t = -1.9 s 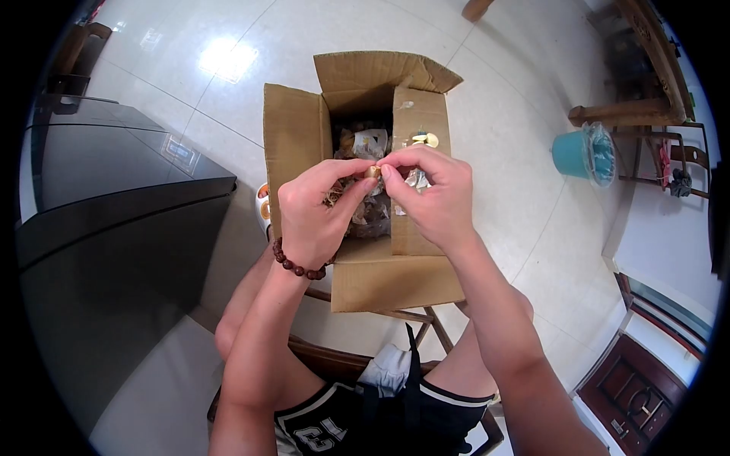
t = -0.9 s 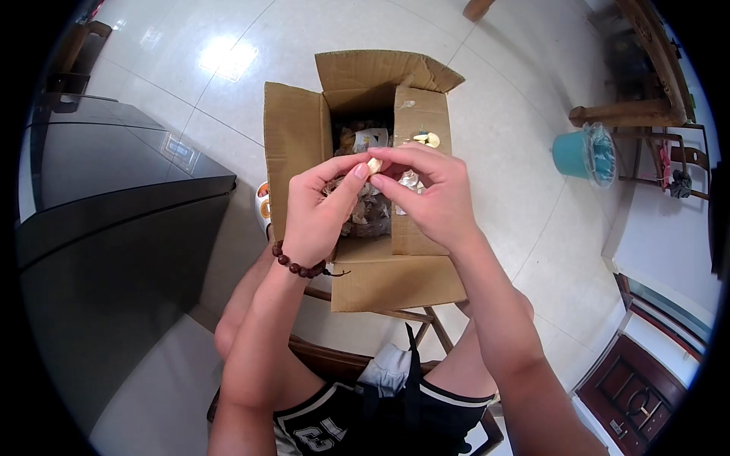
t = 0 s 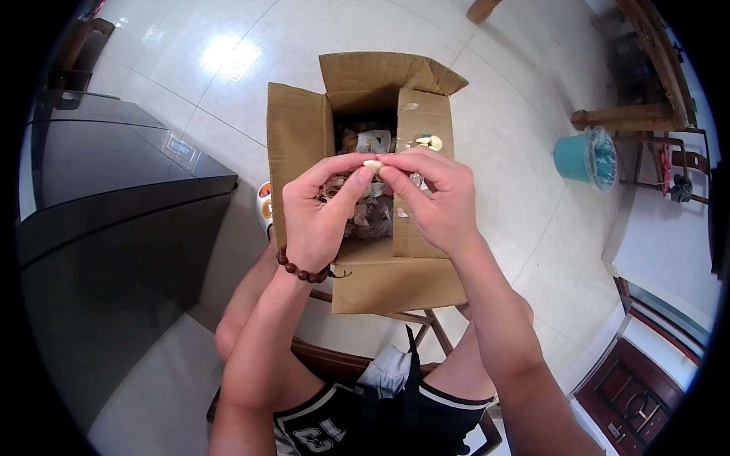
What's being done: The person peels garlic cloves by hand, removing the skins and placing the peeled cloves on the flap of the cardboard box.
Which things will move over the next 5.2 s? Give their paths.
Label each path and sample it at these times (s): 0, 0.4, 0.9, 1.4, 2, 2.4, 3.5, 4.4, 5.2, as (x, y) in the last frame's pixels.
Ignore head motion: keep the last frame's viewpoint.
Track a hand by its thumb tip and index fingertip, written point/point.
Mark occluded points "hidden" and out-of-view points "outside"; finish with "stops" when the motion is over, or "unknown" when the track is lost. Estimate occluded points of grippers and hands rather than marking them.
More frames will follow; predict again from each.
garlic bulb piece with papery skin: (330, 190) (334, 193) (337, 194) (332, 192) (336, 193) (337, 191) (343, 197) (339, 193) (333, 193)
left hand: (364, 174)/(367, 160) (369, 175)/(377, 166) (367, 174)/(369, 163) (366, 174)/(368, 161) (371, 176)/(376, 157) (372, 180)/(378, 158) (376, 186)/(381, 165) (376, 181)/(380, 167) (365, 171)/(370, 164)
right hand: (385, 173)/(379, 160) (383, 184)/(391, 181) (380, 167)/(378, 168) (382, 174)/(385, 169) (389, 177)/(393, 167) (388, 177)/(391, 168) (392, 176)/(395, 168) (394, 178)/(397, 174) (383, 177)/(384, 167)

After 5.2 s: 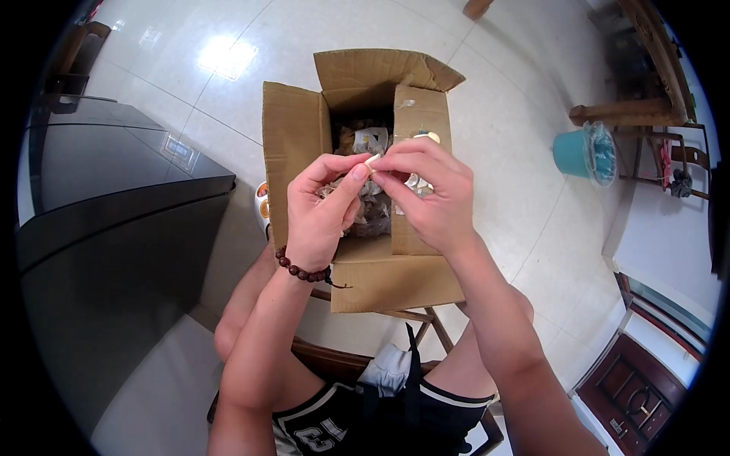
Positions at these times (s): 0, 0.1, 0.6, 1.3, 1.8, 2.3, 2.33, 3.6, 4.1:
small pale garlic clove: (372, 162) (373, 162) (363, 157) (366, 166) (364, 166) (359, 167) (359, 166) (353, 160) (351, 159)
garlic bulb piece with papery skin: (328, 192) (328, 191) (337, 211) (327, 187) (321, 187) hidden hidden (326, 207) (323, 207)
right hand: (379, 174)/(380, 164) (381, 174)/(380, 165) (372, 180)/(376, 167) (378, 173)/(378, 163) (374, 172)/(380, 167) (370, 180)/(373, 161) (369, 180)/(372, 159) (373, 190)/(371, 181) (375, 199)/(365, 174)

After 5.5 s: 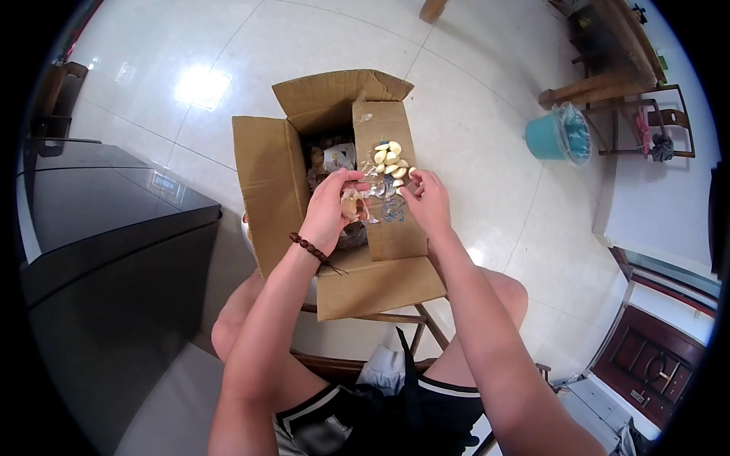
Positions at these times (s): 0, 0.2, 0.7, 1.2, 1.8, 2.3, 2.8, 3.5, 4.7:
bunch of peeled garlic cloves: (390, 162) (390, 162) (389, 155) (379, 149) (371, 151) (379, 156) (404, 163) (431, 169) (480, 224)
garlic bulb piece with papery skin: (351, 205) (358, 211) (368, 212) (369, 213) hidden hidden hidden hidden (364, 242)
left hand: (339, 167)/(361, 179) (359, 185)/(367, 184) (369, 187)/(374, 187) (370, 186)/(376, 189) (358, 177)/(356, 174) (366, 171)/(358, 154) (392, 187)/(390, 154) (423, 189)/(415, 160) (336, 203)/(371, 216)
right hand: (405, 189)/(412, 174) (400, 194)/(422, 161) (387, 185)/(384, 147) (370, 166)/(368, 143) (371, 162)/(374, 146) (378, 165)/(383, 150) (397, 166)/(406, 155) (431, 153)/(420, 154) (476, 186)/(459, 188)

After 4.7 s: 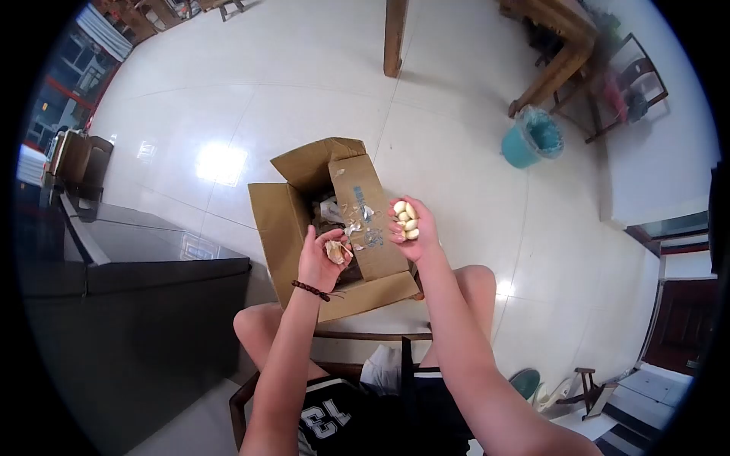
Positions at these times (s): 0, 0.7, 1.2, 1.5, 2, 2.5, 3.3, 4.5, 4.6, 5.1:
bunch of peeled garlic cloves: (406, 220) (386, 207) (369, 192) (384, 198) (364, 221) (365, 223) (364, 211) stops
garlic bulb piece with papery skin: (335, 251) (330, 237) (331, 210) (322, 208) (309, 209) (309, 208) (295, 198) (298, 214) (298, 212) (300, 205)
left hand: (313, 227)/(337, 233) (326, 223)/(338, 224) (328, 211)/(338, 199) (316, 205)/(325, 197) (302, 203)/(312, 196) (303, 203)/(311, 196) (295, 195)/(294, 188) (285, 210)/(297, 219) (288, 207)/(299, 217) (284, 205)/(298, 210)
right hand: (408, 198)/(394, 202) (382, 188)/(373, 198) (366, 176)/(357, 188) (370, 189)/(371, 191) (360, 222)/(363, 214) (362, 231)/(361, 219) (302, 195)/(303, 196) (301, 209)/(298, 211) (301, 205)/(297, 205) (304, 200)/(302, 200)

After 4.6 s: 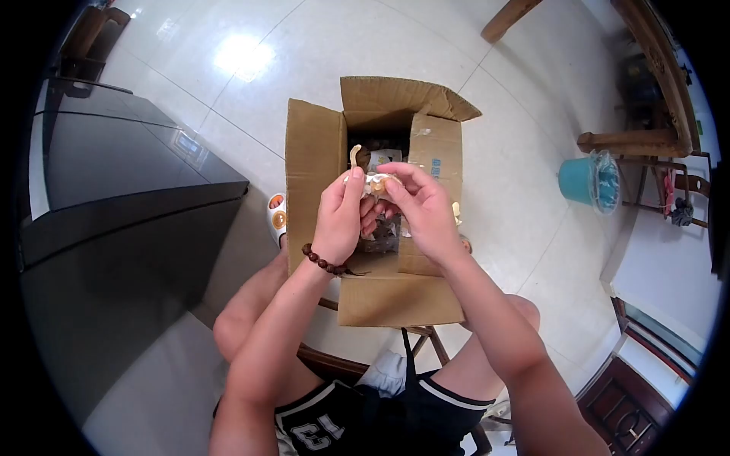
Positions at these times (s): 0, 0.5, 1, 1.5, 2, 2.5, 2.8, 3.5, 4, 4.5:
garlic bulb piece with papery skin: (378, 186) (386, 179) (390, 182) (384, 183) (389, 187) (385, 175) stops
left hand: (360, 170)/(373, 194) (359, 167)/(378, 183) (374, 202)/(362, 194) (385, 194)/(387, 166) (384, 196)/(388, 169) (388, 188)/(386, 160) (387, 187)/(393, 161) (387, 191)/(382, 164) (379, 183)/(377, 156) (378, 178)/(384, 157)
right hand: (389, 180)/(377, 174) (400, 175)/(392, 170) (391, 186)/(389, 174) (395, 181)/(394, 176) (399, 185)/(397, 184) (403, 179)/(400, 173) (405, 182)/(406, 171) (392, 186)/(395, 173) (399, 185)/(405, 182) (401, 177)/(401, 165)

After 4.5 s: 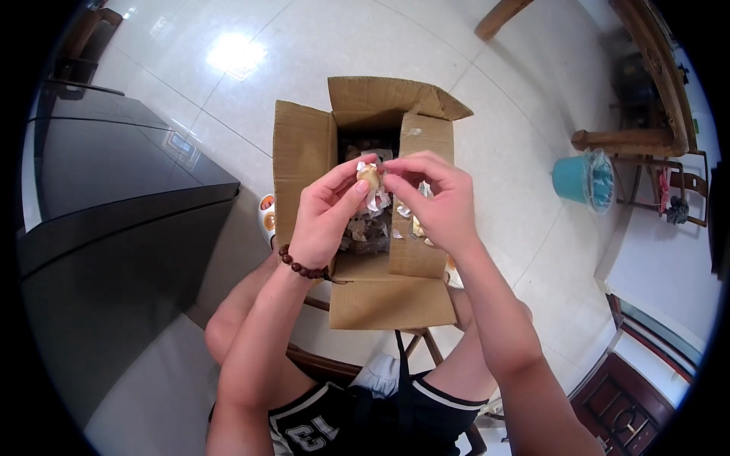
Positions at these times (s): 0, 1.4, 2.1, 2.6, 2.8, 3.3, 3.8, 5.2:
left hand: (365, 182)/(372, 160) (364, 186)/(373, 166) (361, 181)/(362, 155) (363, 182)/(360, 170) (361, 182)/(359, 172) (361, 182)/(357, 174) (369, 189)/(363, 179) (364, 181)/(367, 166)
right hand: (389, 181)/(389, 169) (389, 179)/(390, 181) (380, 184)/(376, 181) (384, 182)/(382, 181) (383, 181)/(390, 185) (384, 180)/(387, 179) (383, 188)/(391, 188) (374, 190)/(373, 170)

